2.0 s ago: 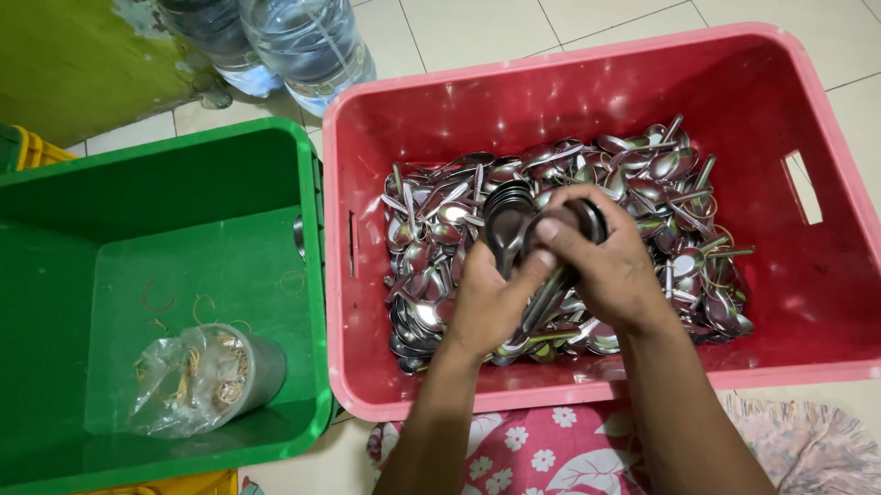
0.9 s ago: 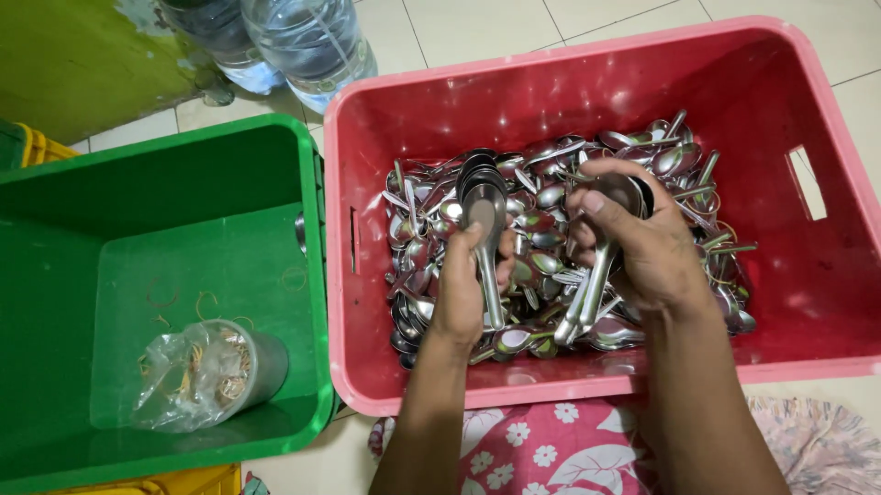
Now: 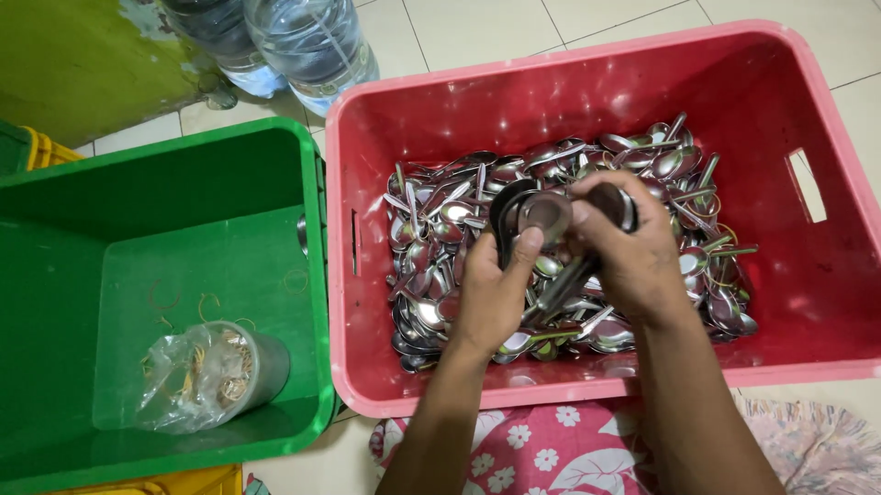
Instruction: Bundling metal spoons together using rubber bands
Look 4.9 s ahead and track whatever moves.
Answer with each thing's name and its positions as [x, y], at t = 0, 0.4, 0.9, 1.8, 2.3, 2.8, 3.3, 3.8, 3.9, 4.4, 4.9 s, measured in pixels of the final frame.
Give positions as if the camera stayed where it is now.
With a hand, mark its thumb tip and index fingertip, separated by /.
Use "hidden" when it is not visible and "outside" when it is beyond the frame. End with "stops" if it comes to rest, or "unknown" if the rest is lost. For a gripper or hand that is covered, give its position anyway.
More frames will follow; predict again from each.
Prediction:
stack of metal spoons: [571, 241] [563, 249] [574, 243] [580, 246] [623, 234] [703, 207] [692, 215] [660, 198] [659, 199] [627, 220] [616, 199]
metal spoon: hidden hidden hidden hidden hidden hidden [490, 224] [645, 185] [655, 181] hidden hidden
left hand: [539, 234]/[533, 252] [564, 252]/[550, 251] [543, 243]/[532, 256] [497, 227]/[528, 256] [554, 242]/[563, 273] [464, 257]/[471, 240] [480, 240]/[478, 240] [640, 231]/[618, 211] [639, 219]/[598, 192] [607, 213]/[596, 234] [566, 207]/[583, 271]
right hand: [572, 213]/[578, 189] [551, 236]/[565, 201] [563, 226]/[576, 188] [576, 209]/[579, 181] [626, 213]/[631, 171] [710, 191]/[739, 127] [746, 155]/[718, 149] [667, 178]/[674, 132] [668, 180]/[675, 137] [706, 153]/[670, 129] [688, 156]/[669, 108]

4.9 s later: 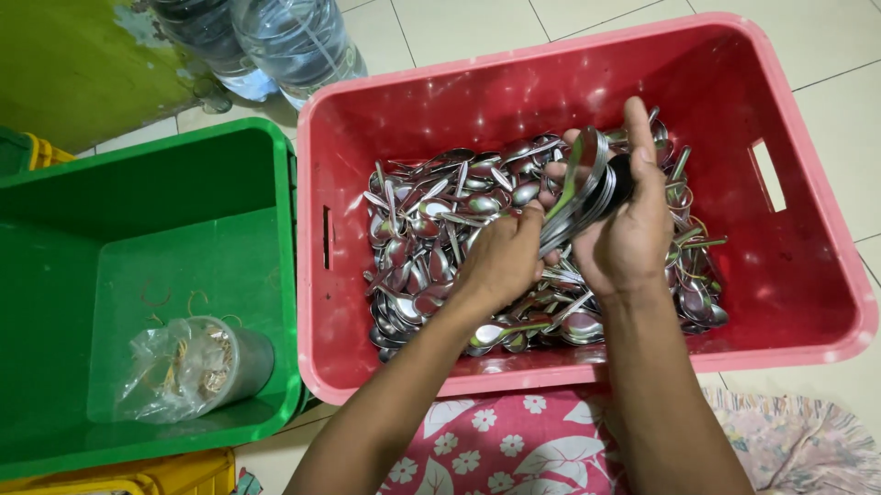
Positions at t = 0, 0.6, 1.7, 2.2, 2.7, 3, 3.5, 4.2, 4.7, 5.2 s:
stack of metal spoons: [581, 193] [589, 192] [682, 211] [688, 208] [619, 239] [551, 238] [537, 240] [553, 238] [554, 239] [562, 239]
few metal spoons: hidden hidden hidden [547, 187] [495, 214] [531, 197] [516, 201] [491, 205] [517, 219] [506, 225]
left hand: [533, 201]/[553, 264] [540, 199]/[534, 247] [556, 194]/[535, 221] [547, 227]/[538, 236] [480, 246]/[466, 273] [512, 260]/[502, 288] [506, 244]/[518, 264] [482, 232]/[513, 245] [507, 247]/[534, 278] [490, 241]/[518, 273]
right hand: [644, 149]/[630, 102] [639, 159]/[614, 115] [748, 143]/[773, 127] [746, 144]/[752, 130] [611, 172]/[622, 154] [538, 199]/[543, 180] [518, 211]/[530, 184] [554, 197]/[559, 159] [555, 201]/[563, 167] [586, 180]/[567, 153]

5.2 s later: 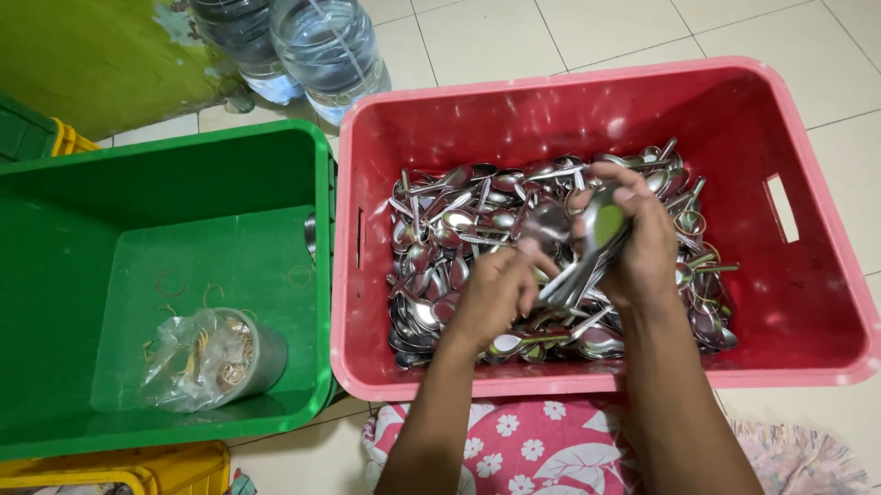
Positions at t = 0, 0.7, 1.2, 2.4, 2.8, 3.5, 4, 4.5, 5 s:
stack of metal spoons: [595, 247] [582, 261] [584, 244] [479, 260] [458, 267] [452, 241] [443, 251] [460, 238] [482, 232]
yellow rubber band: hidden hidden hidden hidden hidden hidden hidden [677, 195] [580, 196]
left hand: [526, 245]/[548, 277] [550, 257]/[551, 300] [575, 281]/[553, 267] [473, 225]/[510, 241] [458, 228]/[470, 273] [477, 226]/[468, 241] [453, 228]/[445, 246] [488, 236]/[486, 242] [514, 248]/[502, 260]
right hand: [623, 193]/[604, 168] [565, 232]/[576, 209] [586, 223]/[590, 171] [525, 238]/[523, 250] [459, 311]/[472, 296] [657, 218]/[648, 210] [701, 239]/[702, 227] [679, 212]/[683, 206] [570, 225]/[586, 217]

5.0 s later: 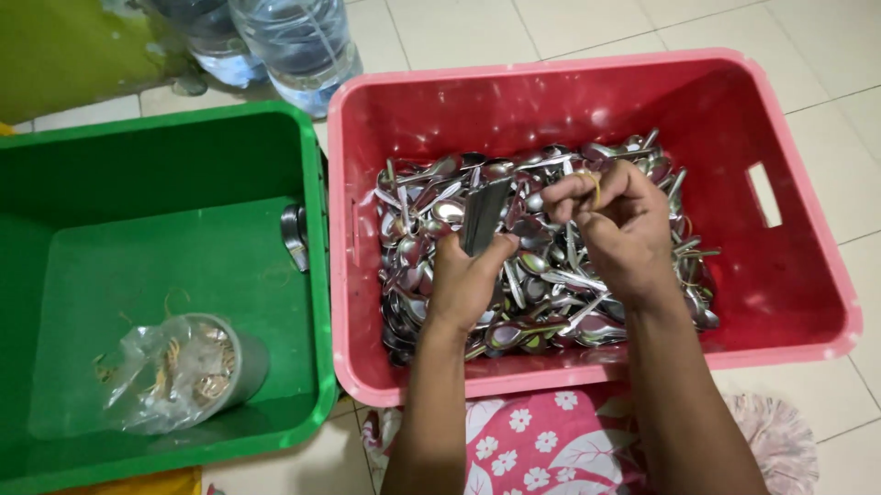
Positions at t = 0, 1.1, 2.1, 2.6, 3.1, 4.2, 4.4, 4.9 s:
stack of metal spoons: [482, 227] [539, 255] [424, 201] [529, 236] [503, 231] [560, 270] [504, 228] [482, 223]
yellow rubber band: [589, 188] [560, 235] [516, 273] [586, 225] [502, 241] [573, 258] [506, 238] [505, 235]
left hand: [516, 242]/[502, 255] [542, 281]/[532, 238] [453, 232]/[446, 218] [520, 263]/[511, 242] [504, 271]/[502, 234] [537, 280]/[544, 252] [510, 255]/[501, 235] [511, 260]/[512, 229]
right hand: [578, 219]/[595, 211] [555, 254]/[548, 239] [695, 345]/[694, 369] [552, 260]/[577, 150] [557, 283]/[544, 285] [586, 217]/[560, 193] [567, 257]/[538, 260] [602, 277]/[598, 289]

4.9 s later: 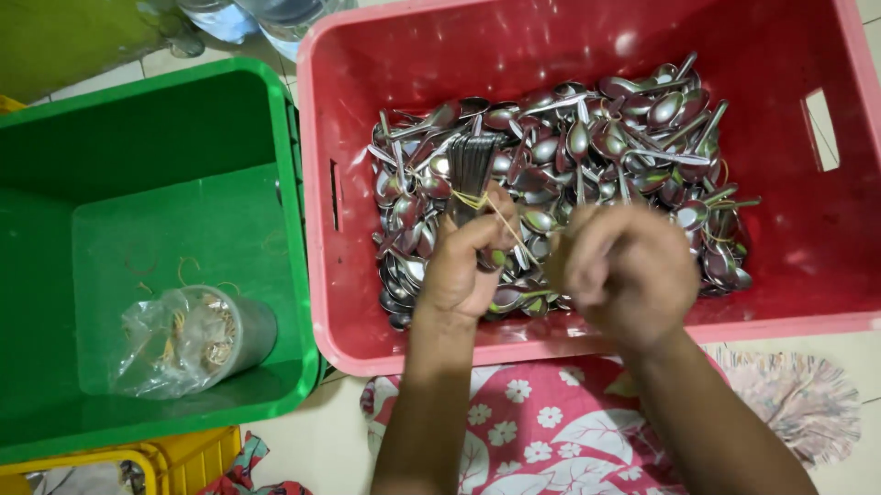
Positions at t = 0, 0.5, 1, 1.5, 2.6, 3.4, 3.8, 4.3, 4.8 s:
stack of metal spoons: [472, 193] [519, 227] [499, 208] [272, 252] [310, 219] [301, 208] [276, 204] stops
yellow rubber band: [485, 209] [508, 227] hidden hidden [309, 227] hidden hidden hidden hidden
left hand: [505, 233]/[504, 199] [494, 231]/[496, 221] [465, 246]/[420, 192] [249, 243]/[222, 226] [317, 265]/[267, 206] [283, 188]/[247, 154] [196, 239]/[202, 215] unknown
right hand: [597, 256]/[590, 271] [562, 241]/[556, 204] [519, 245]/[510, 220] [431, 364]/[390, 307] [463, 317]/[454, 283] [499, 328]/[481, 288] [495, 318]/[490, 284] [468, 315]/[465, 286] [477, 344]/[465, 305]

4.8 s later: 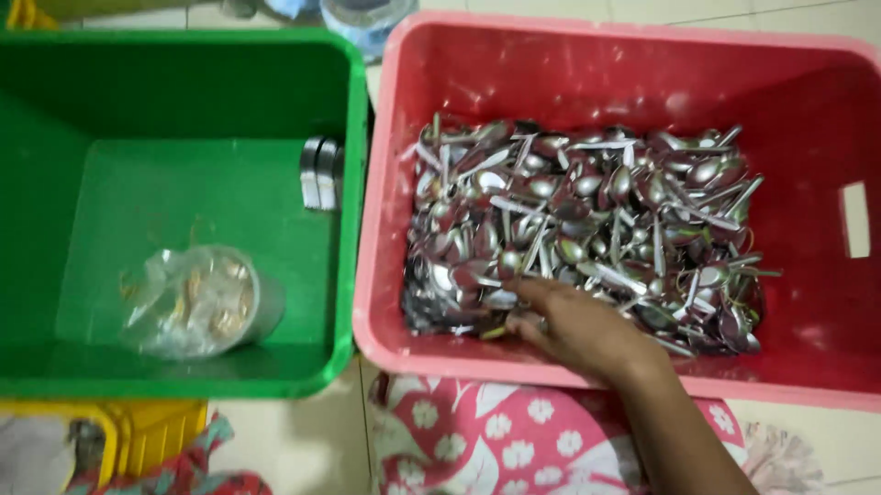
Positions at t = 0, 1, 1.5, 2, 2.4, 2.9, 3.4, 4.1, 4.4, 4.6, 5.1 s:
small stack of metal spoons: hidden hidden hidden hidden [447, 255] [508, 186] [521, 179] [511, 175] [522, 181] [529, 185] [528, 187]
left hand: [620, 462]/[610, 484] [388, 159]/[388, 141] [379, 164]/[383, 147] [387, 164]/[394, 148] [394, 162]/[403, 148] [486, 178]/[484, 177] [513, 196]/[508, 221] [502, 184]/[501, 200] [517, 196]/[510, 196] [520, 213]/[509, 218] [518, 201]/[530, 241]
right hand: [515, 337]/[503, 299] [480, 268]/[464, 259] [492, 278]/[474, 258] [488, 265]/[469, 246] [474, 280]/[480, 273] [493, 183]/[483, 170] [513, 171]/[542, 164] [537, 145]/[529, 121] [534, 148]/[529, 145] [510, 185]/[516, 160] [518, 184]/[522, 167]

